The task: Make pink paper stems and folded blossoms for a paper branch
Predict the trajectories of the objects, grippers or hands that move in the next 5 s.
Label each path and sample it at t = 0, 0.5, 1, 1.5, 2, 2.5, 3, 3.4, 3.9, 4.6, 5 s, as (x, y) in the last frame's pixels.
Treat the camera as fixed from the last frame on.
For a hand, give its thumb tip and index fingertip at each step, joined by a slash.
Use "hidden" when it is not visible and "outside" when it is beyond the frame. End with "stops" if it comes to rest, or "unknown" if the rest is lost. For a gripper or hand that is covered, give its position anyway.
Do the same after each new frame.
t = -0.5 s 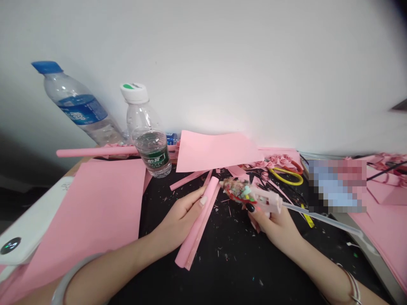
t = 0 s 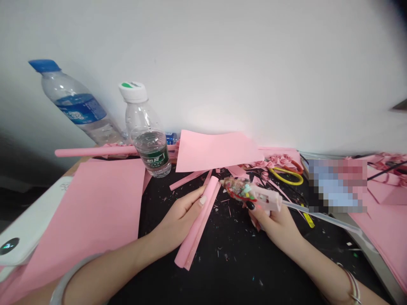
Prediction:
rolled pink paper tube: (198, 223) (198, 222) (198, 218) (198, 220) (198, 220) (198, 221) (198, 221) (198, 222) (197, 222) (196, 216) (200, 234)
left hand: (208, 196)/(213, 181) (207, 195)/(211, 179) (206, 194)/(208, 178) (207, 195)/(210, 177) (207, 196)/(209, 177) (207, 195)/(210, 177) (207, 196)/(210, 177) (207, 196)/(211, 179) (209, 196)/(214, 183) (205, 192)/(208, 177) (216, 209)/(227, 194)
right hand: (251, 203)/(256, 218) (249, 209)/(256, 222) (254, 203)/(253, 212) (249, 206)/(256, 223) (249, 206)/(256, 223) (248, 209)/(256, 224) (249, 206)/(254, 219) (249, 205)/(254, 219) (249, 208)/(254, 220) (255, 198)/(255, 184) (259, 201)/(257, 180)

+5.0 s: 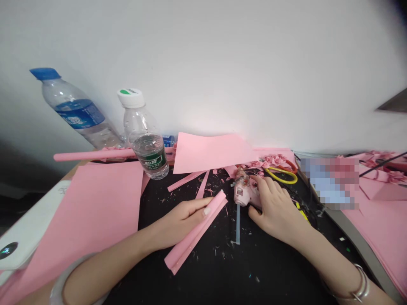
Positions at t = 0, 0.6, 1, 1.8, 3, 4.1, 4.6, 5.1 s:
rolled pink paper tube: (196, 232) (200, 249) (201, 226) (199, 213) (202, 215) (204, 213) (207, 218) (216, 205)
pale pink hot glue gun: (243, 188) (249, 194) stops
left hand: (212, 208)/(223, 194) (220, 236)/(230, 234) (207, 221)/(216, 224) (197, 210)/(206, 213) (193, 214)/(200, 223) (194, 209)/(202, 218) (197, 217)/(207, 214) (202, 218)/(206, 202)
right hand: (254, 200)/(252, 180) (236, 220)/(230, 223) (235, 215)/(230, 217) (227, 210)/(221, 209) (225, 218)/(221, 221) (230, 212)/(219, 208) (232, 220)/(226, 214) (238, 210)/(234, 205)

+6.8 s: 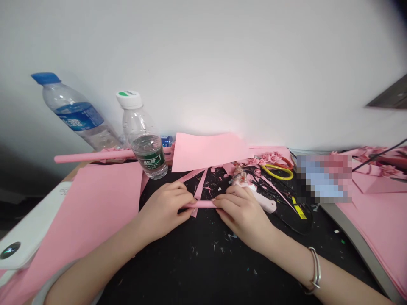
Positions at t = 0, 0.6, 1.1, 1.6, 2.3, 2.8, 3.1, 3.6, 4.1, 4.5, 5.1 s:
rolled pink paper tube: (205, 204) (199, 206) (197, 208) (200, 208) (198, 212) (202, 211) stops
left hand: (192, 206)/(194, 209) (183, 208)/(190, 214) (189, 217)/(201, 208) (184, 230)/(199, 210) (184, 237)/(199, 216) (194, 214)/(202, 214) (197, 212)/(205, 214) (196, 213)/(202, 217) (196, 214)/(203, 218) (196, 213)/(204, 217) (196, 211)/(203, 212)
right hand: (219, 207)/(214, 206) (212, 213)/(204, 208) (215, 227)/(202, 209) (199, 246)/(202, 208) (199, 250)/(202, 214) (218, 219)/(205, 209) (236, 206)/(238, 213) (236, 210)/(237, 217) (237, 210)/(239, 220) (234, 208)/(233, 214) (228, 210)/(220, 214)

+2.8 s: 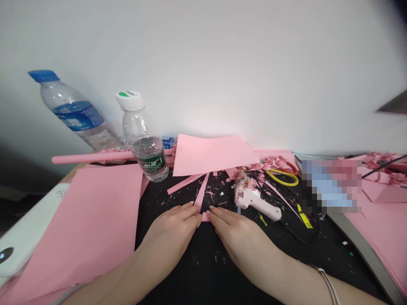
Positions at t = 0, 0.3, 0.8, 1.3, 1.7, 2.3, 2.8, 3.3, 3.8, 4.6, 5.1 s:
rolled pink paper tube: (203, 218) (205, 217) (205, 216) (205, 217) (205, 217) (205, 217) (208, 209) (212, 207) (212, 208) (216, 190) (213, 196)
tapered pink paper strip: (200, 197) (200, 197) (200, 197) (200, 197) (200, 197) (200, 197) (200, 197) (211, 194) (212, 195) (214, 215) (214, 215)
left hand: (195, 221)/(204, 221) (199, 219)/(207, 221) (198, 220)/(204, 224) (198, 221)/(205, 225) (198, 220)/(206, 224) (198, 218)/(205, 219) (198, 211)/(201, 207) (200, 216)/(206, 206) (197, 212)/(204, 216) (194, 211)/(194, 213) (194, 204)/(198, 194)
right hand: (220, 227)/(207, 216) (240, 213)/(242, 222) (240, 218)/(240, 225) (240, 218)/(242, 229) (237, 216)/(237, 222) (231, 218)/(223, 222) (229, 208)/(221, 210) (240, 194)/(232, 201) (233, 198)/(230, 201) (242, 182)/(242, 188) (241, 188)/(236, 186)

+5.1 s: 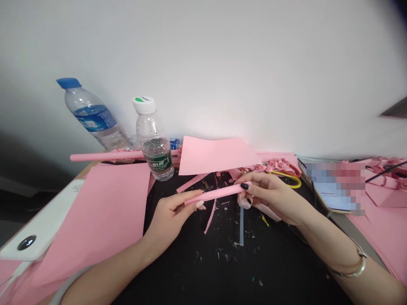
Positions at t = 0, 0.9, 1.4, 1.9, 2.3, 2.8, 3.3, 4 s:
rolled pink paper tube: (217, 194) (226, 215) (243, 216) (263, 192) (268, 196) (267, 202) (267, 202) (299, 207)
narrow pink paper strip: (191, 182) (191, 182) (200, 189) (214, 193) (213, 187) (216, 192) (216, 192) (179, 248)
left hand: (199, 201)/(202, 192) (199, 203)/(206, 194) (193, 198)/(199, 186) (196, 191)/(196, 188) (184, 182)/(184, 178) (188, 185)/(187, 183) (188, 185)/(186, 180) (199, 193)/(205, 192)
right hand: (243, 187)/(239, 186) (237, 200)/(234, 198) (247, 185)/(247, 193) (253, 194)/(256, 201) (262, 197)/(259, 199) (249, 201)/(246, 195) (248, 202)/(248, 199) (315, 169)/(304, 176)

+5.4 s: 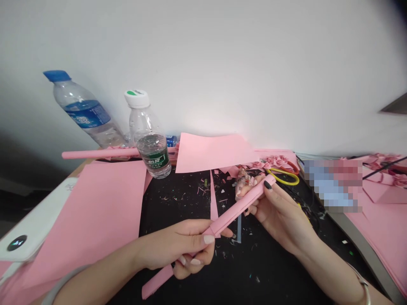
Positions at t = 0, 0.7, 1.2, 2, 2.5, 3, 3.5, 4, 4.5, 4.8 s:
rolled pink paper tube: (242, 206) (238, 211) (242, 203) (198, 252) (204, 259) (198, 257) (186, 205) (204, 213) (202, 219) (202, 218)
narrow pink paper strip: (175, 267) (167, 268) (175, 258) (182, 267) (225, 228) (246, 218) (254, 217) (287, 219) (266, 210) (264, 210)
left hand: (216, 237)/(231, 237) (216, 242)/(228, 247) (213, 236)/(221, 243) (204, 218)/(203, 249) (217, 233)/(209, 264) (219, 226)/(206, 256) (192, 208)/(200, 205) (209, 215)/(206, 218) (213, 224)/(207, 224) (211, 222)/(204, 225)
right hand: (265, 183)/(255, 184) (259, 189)/(252, 191) (263, 184)/(258, 184) (228, 226)/(222, 228) (245, 205)/(249, 217) (240, 214)/(236, 215) (236, 212)/(230, 211) (255, 208)/(249, 212) (250, 204)/(252, 214) (247, 205)/(250, 210)

